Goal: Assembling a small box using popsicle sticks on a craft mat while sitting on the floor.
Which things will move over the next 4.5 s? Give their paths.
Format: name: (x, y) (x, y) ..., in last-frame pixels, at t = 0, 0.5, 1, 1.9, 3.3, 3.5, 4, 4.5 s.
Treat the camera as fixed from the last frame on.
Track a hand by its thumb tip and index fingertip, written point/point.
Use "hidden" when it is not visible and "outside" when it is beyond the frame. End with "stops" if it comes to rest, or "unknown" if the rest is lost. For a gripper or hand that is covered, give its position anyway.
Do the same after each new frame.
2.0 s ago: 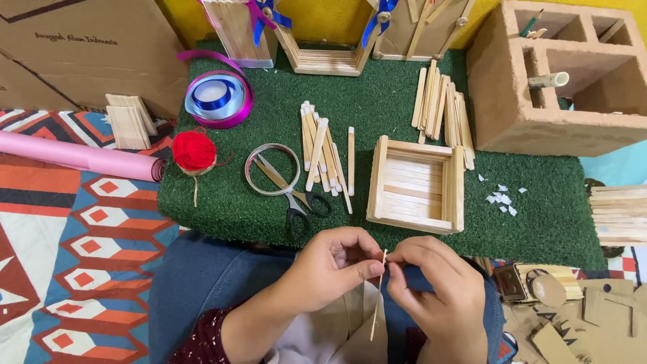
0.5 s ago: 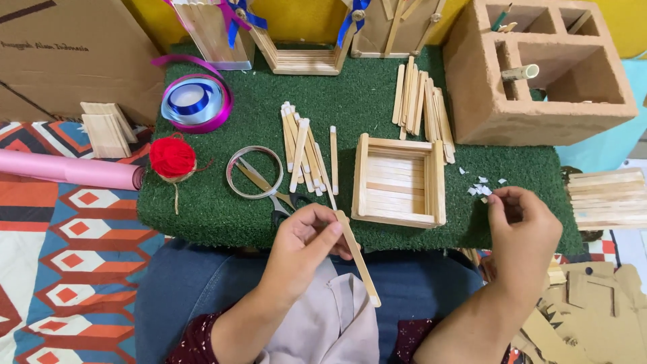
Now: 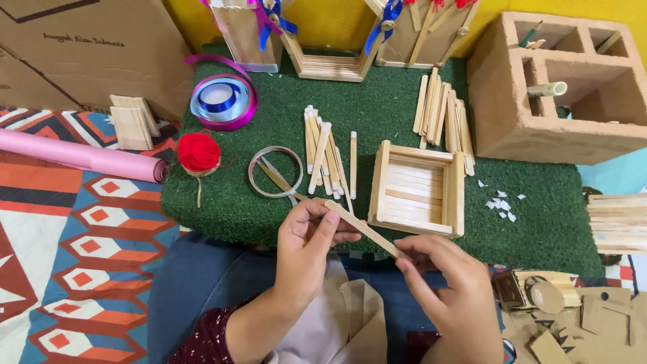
popsicle stick with taped ends: (366, 231) (336, 226) (341, 236) (335, 223) (363, 216) (363, 221) (358, 245) (367, 284)
left hand: (332, 217)/(334, 213) (365, 242)/(367, 239) (370, 246)/(370, 244) (366, 242)/(364, 238) (372, 246)/(370, 241) (375, 249)/(372, 243) (374, 258)/(373, 249) (379, 276)/(383, 261)
right hand: (403, 269)/(401, 249) (398, 253)/(397, 240) (382, 250)/(385, 238) (381, 248)/(385, 238) (380, 259)/(380, 249) (383, 260)/(382, 250) (386, 262)/(390, 252) (389, 262)/(394, 252)

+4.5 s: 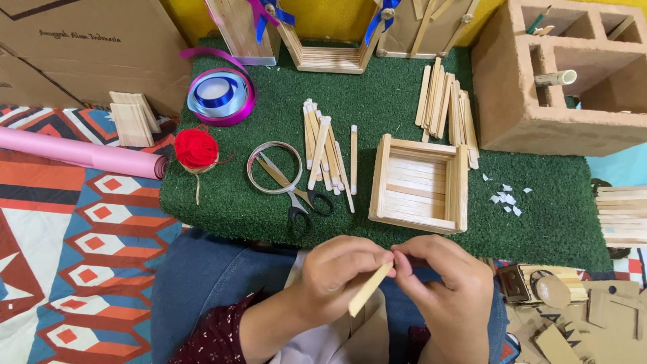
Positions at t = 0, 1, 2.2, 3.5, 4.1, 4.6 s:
popsicle stick with taped ends: (372, 285) (364, 302) (362, 293) (357, 266) (359, 278) (352, 287)
left hand: (384, 277)/(388, 262) (388, 281)/(387, 269) (384, 276)/(387, 259) (382, 266)/(383, 252) (381, 265)/(382, 253) (375, 266)/(379, 250)
right hand: (395, 262)/(399, 252) (397, 281)/(400, 266) (392, 276)/(395, 255) (399, 271)/(398, 256) (391, 270)/(392, 249) (393, 264)/(395, 250)

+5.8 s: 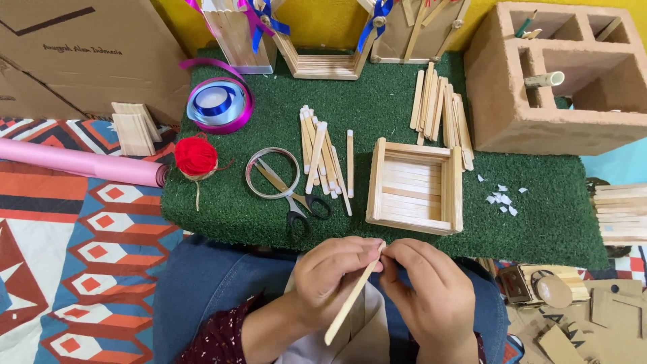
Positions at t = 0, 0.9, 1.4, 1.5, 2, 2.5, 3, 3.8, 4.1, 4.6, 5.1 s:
popsicle stick with taped ends: (355, 294) (355, 302) (334, 280) (335, 280) (327, 272) (402, 233) (426, 219) (415, 221) stops
left hand: (377, 269)/(376, 257) (379, 272)/(378, 262) (369, 270)/(369, 257) (367, 269)/(369, 256) (368, 261)/(361, 250) (366, 230)/(372, 212) (384, 222)/(392, 207) (387, 234)/(386, 202) (375, 226)/(381, 212) (374, 224)/(382, 212) (362, 226)/(375, 209)
right hand: (383, 270)/(386, 250) (381, 271)/(388, 255) (392, 267)/(393, 258) (392, 266)/(394, 255) (482, 217)/(477, 219) (531, 213)/(531, 204) (514, 224)/(520, 194) (462, 235)/(462, 220) (460, 236)/(460, 219) (463, 238)/(463, 224) (460, 239)/(461, 227)

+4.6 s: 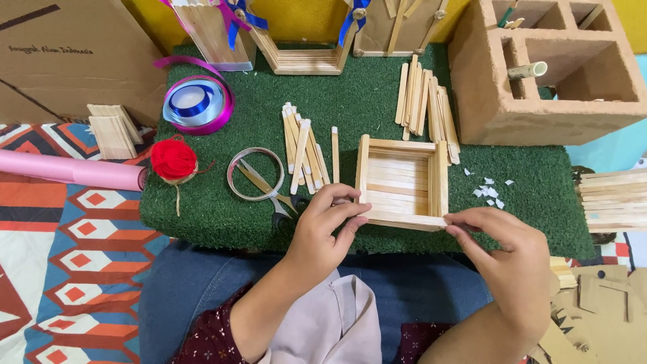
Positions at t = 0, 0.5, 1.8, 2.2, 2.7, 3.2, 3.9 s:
left hand: (362, 220)/(369, 208) (350, 223)/(362, 206) (358, 217)/(362, 209) (354, 227)/(366, 208) (301, 175)/(294, 162) (293, 169)/(289, 164) (345, 241)/(344, 236)
right hand: (452, 231)/(451, 218) (449, 233)/(450, 220) (446, 233)/(450, 225) (442, 237)/(435, 224) (487, 215)/(491, 201) (480, 212)/(482, 200) (402, 236)/(410, 205)

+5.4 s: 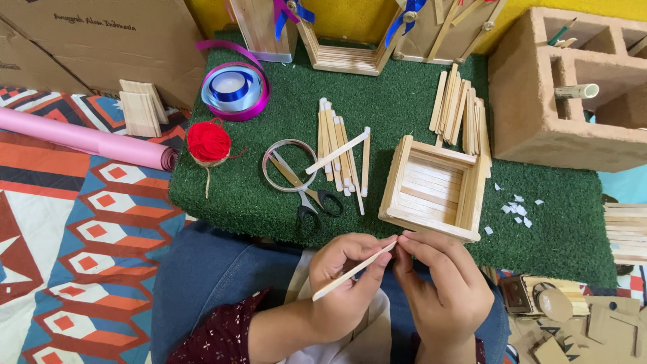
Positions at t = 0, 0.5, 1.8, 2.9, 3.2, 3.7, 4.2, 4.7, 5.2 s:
popsicle stick with taped ends: (355, 270) (349, 255) (360, 268) (361, 259) (349, 225) (383, 257) (395, 269) (389, 264) (389, 264)
left hand: (387, 261)/(376, 258) (382, 251)/(374, 255) (385, 260)/(373, 263) (385, 256)/(375, 250) (371, 238)/(370, 226) (389, 261)/(396, 261) (390, 287)/(396, 275) (387, 276)/(379, 278) (384, 279)/(377, 282)
right hand: (398, 251)/(406, 243) (401, 252)/(407, 240) (387, 250)/(398, 235) (400, 244)/(410, 232) (518, 229)/(522, 225) (533, 227)/(537, 211) (416, 253)/(418, 233) (404, 260)/(408, 241) (403, 258)/(407, 246)

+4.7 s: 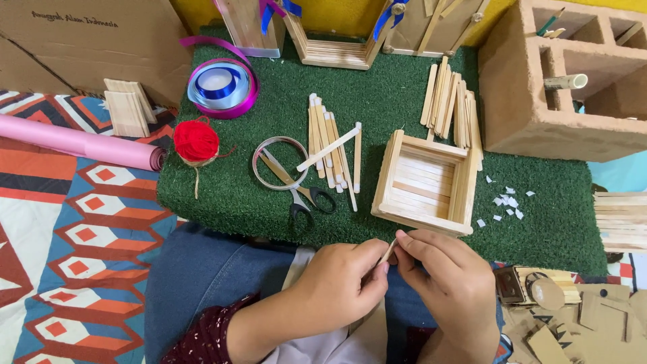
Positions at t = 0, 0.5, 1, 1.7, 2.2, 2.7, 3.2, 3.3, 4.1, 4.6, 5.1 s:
popsicle stick with taped ends: (383, 260) (384, 259) (385, 251) (386, 248) (382, 244) (393, 242) (378, 222) (381, 223) (406, 222) (418, 224) (442, 220)
left hand: (382, 272)/(373, 274) (379, 275)/(371, 278) (377, 270)/(372, 268) (381, 268)/(378, 264) (377, 259)/(379, 250) (383, 273)/(391, 237) (372, 233)/(381, 219) (366, 231)/(380, 216) (397, 225)/(416, 207) (412, 231)/(434, 208) (390, 227)/(389, 185)
right hand: (399, 255)/(403, 235) (398, 253)/(402, 241) (395, 242)/(399, 233) (393, 247)/(398, 235) (396, 244)/(399, 228) (399, 245)/(403, 234) (515, 219)/(518, 217) (510, 222)/(516, 218) (538, 222)/(542, 208) (453, 263)/(466, 232) (490, 251)/(494, 236)

